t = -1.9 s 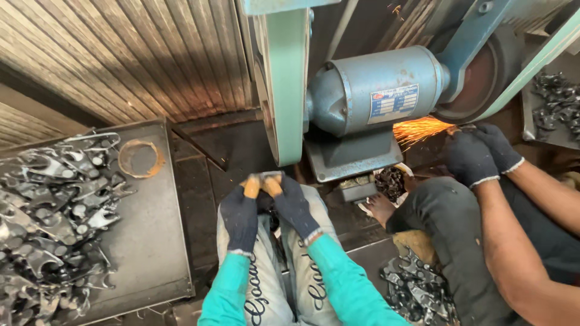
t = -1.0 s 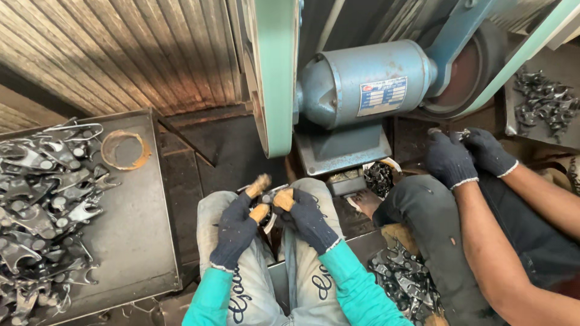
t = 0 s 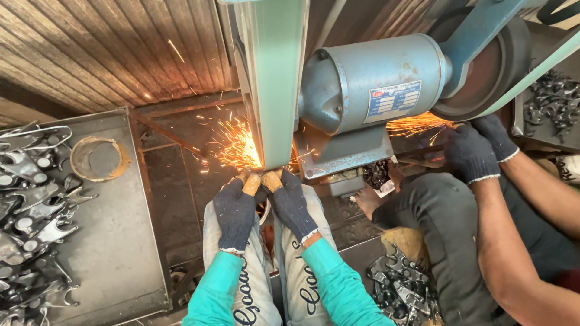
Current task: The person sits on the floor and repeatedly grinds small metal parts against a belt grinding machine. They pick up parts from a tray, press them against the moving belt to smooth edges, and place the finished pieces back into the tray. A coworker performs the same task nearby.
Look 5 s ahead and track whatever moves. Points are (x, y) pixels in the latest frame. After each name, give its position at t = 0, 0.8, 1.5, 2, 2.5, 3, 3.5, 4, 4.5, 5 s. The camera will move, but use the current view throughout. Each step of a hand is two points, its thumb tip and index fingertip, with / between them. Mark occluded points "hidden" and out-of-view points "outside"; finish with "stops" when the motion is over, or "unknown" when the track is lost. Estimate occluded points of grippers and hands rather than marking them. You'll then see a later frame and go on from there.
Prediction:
metal shift fork: hidden hidden hidden hidden hidden hidden hidden (262, 211) (269, 194) (266, 169)
left hand: (252, 180)/(248, 177) (246, 177)/(244, 174) (245, 192)/(242, 177) (262, 172)/(258, 166) (209, 195)/(191, 179) (46, 218)/(19, 216) (127, 239)/(109, 223) (254, 216)/(238, 191) (259, 210)/(251, 187) (259, 180)/(258, 176)
right hand: (267, 177)/(262, 173) (261, 177)/(257, 174) (260, 187)/(257, 178) (271, 169)/(268, 172) (258, 188)/(262, 163) (257, 208)/(255, 190) (253, 212)/(251, 198) (266, 219)/(260, 205) (276, 199)/(270, 195) (274, 174)/(269, 172)

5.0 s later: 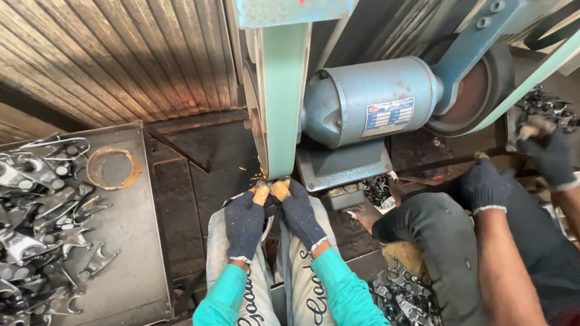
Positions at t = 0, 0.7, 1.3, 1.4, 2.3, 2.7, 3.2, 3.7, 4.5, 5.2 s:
metal shift fork: (269, 182) (268, 184) (263, 184) (262, 184) (257, 183) (253, 183) (257, 195) (259, 208) (270, 191) (267, 184)
left hand: (263, 192)/(262, 189) (258, 195)/(255, 198) (252, 195)/(255, 201) (252, 194)/(254, 201) (244, 200)/(245, 199) (242, 196)/(242, 196) (243, 201)/(241, 189) (248, 224)/(236, 193) (260, 204)/(257, 194) (258, 191)/(253, 195)
right hand: (277, 188)/(272, 186) (273, 190)/(269, 192) (268, 190)/(265, 190) (267, 191)/(264, 189) (263, 191)/(260, 188) (260, 191)/(255, 186) (261, 201)/(258, 190) (283, 207)/(270, 210) (275, 197)/(270, 197) (271, 189)/(266, 190)

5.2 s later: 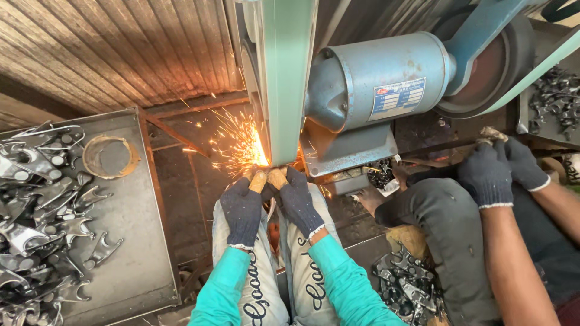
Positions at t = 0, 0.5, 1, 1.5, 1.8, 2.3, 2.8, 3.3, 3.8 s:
metal shift fork: (269, 169) (263, 167) (258, 166) (256, 164) hidden hidden hidden hidden hidden
metal shift fork: (101, 252) (101, 252) (101, 252) (101, 252) (101, 252) (117, 256) (275, 208) (274, 183) (270, 166)
left hand: (260, 176)/(255, 180) (256, 175)/(254, 175) (248, 175)/(243, 168) (247, 175)/(243, 165) (213, 194)/(193, 179) (126, 257)/(106, 245) (269, 234)/(256, 202) (270, 199)/(263, 187) (270, 175)/(267, 168)
right hand: (273, 174)/(268, 175) (269, 175)/(264, 177) (264, 173)/(257, 172) (260, 174)/(256, 173) (262, 194)/(264, 171) (263, 204)/(261, 189) (273, 212)/(268, 203) (281, 188)/(273, 187) (281, 170)/(275, 171)

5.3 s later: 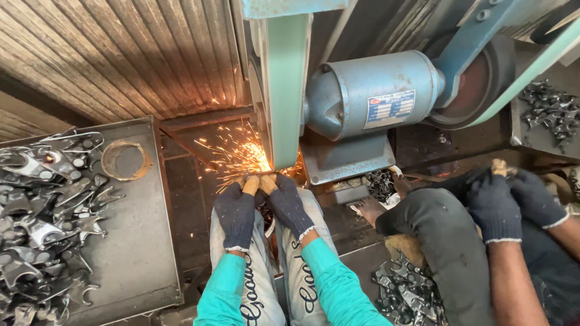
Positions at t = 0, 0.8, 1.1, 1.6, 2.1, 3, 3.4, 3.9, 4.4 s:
metal shift fork: (261, 174) (267, 207) (270, 201) (271, 199) (270, 180) (271, 180) (269, 178) (264, 178) (261, 177)
left hand: (253, 180)/(252, 178) (263, 215)/(256, 188) (264, 217)/(255, 186) (263, 218)/(255, 187) (262, 189)/(259, 183) (255, 202)/(259, 199) (254, 198)/(254, 195) (255, 187)/(255, 193) (252, 188)/(250, 195)
right hand: (264, 182)/(261, 182) (277, 201)/(270, 210) (275, 208)/(270, 206) (276, 202)/(271, 199) (276, 188)/(271, 185) (276, 188)/(271, 184) (273, 188)/(270, 186) (272, 188)/(267, 184) (270, 188)/(264, 183)

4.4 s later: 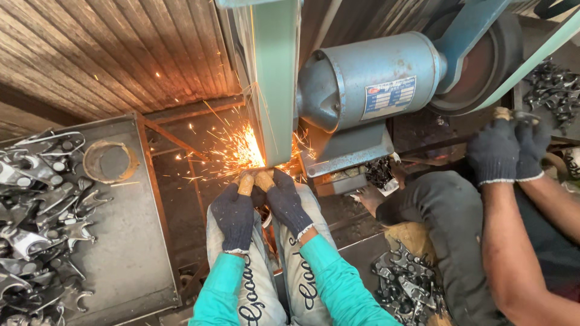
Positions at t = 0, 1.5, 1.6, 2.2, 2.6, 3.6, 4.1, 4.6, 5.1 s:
metal shift fork: hidden hidden hidden (111, 228) (259, 223) (269, 169) (268, 170) (260, 171) (249, 169)
left hand: (246, 183)/(245, 190) (81, 204)/(38, 181) (65, 199)/(15, 184) (125, 232)/(107, 235) (252, 235)/(215, 201) (265, 176)/(261, 169) (260, 177)/(260, 183) (252, 179)/(249, 170) (243, 176)/(240, 170)
right hand: (265, 181)/(259, 176) (263, 201)/(261, 180) (260, 204)/(257, 184) (255, 211)/(252, 195) (268, 222)/(266, 199) (276, 173)/(273, 176) (274, 175)/(273, 180) (267, 178)/(265, 178) (259, 178)/(257, 177)

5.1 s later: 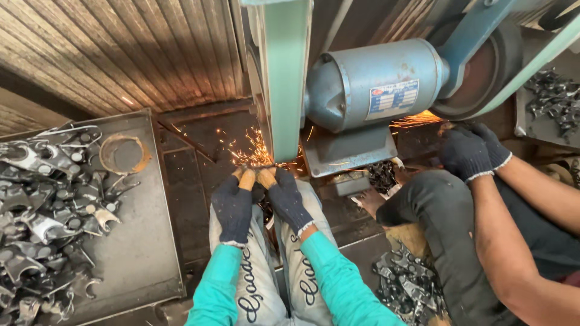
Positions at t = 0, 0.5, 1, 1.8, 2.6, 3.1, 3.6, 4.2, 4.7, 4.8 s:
metal shift fork: (256, 168) (259, 189) (275, 181) (273, 169) (267, 168) (262, 168) (256, 165) (272, 166) (266, 163) (264, 164)
left hand: (250, 174)/(247, 168) (248, 200)/(238, 176) (268, 197)/(262, 177) (265, 175)/(265, 179) (257, 176)/(255, 181) (253, 176)/(249, 187) (247, 172)/(244, 182) (264, 174)/(265, 169) (258, 170)/(256, 169) (255, 173)/(253, 169)
right hand: (265, 177)/(262, 176) (276, 194)/(265, 187) (281, 186)/(275, 183) (278, 172)/(275, 174) (434, 148)/(434, 145) (269, 175)/(266, 174) (261, 170)/(257, 169) (273, 169)/(268, 167) stops

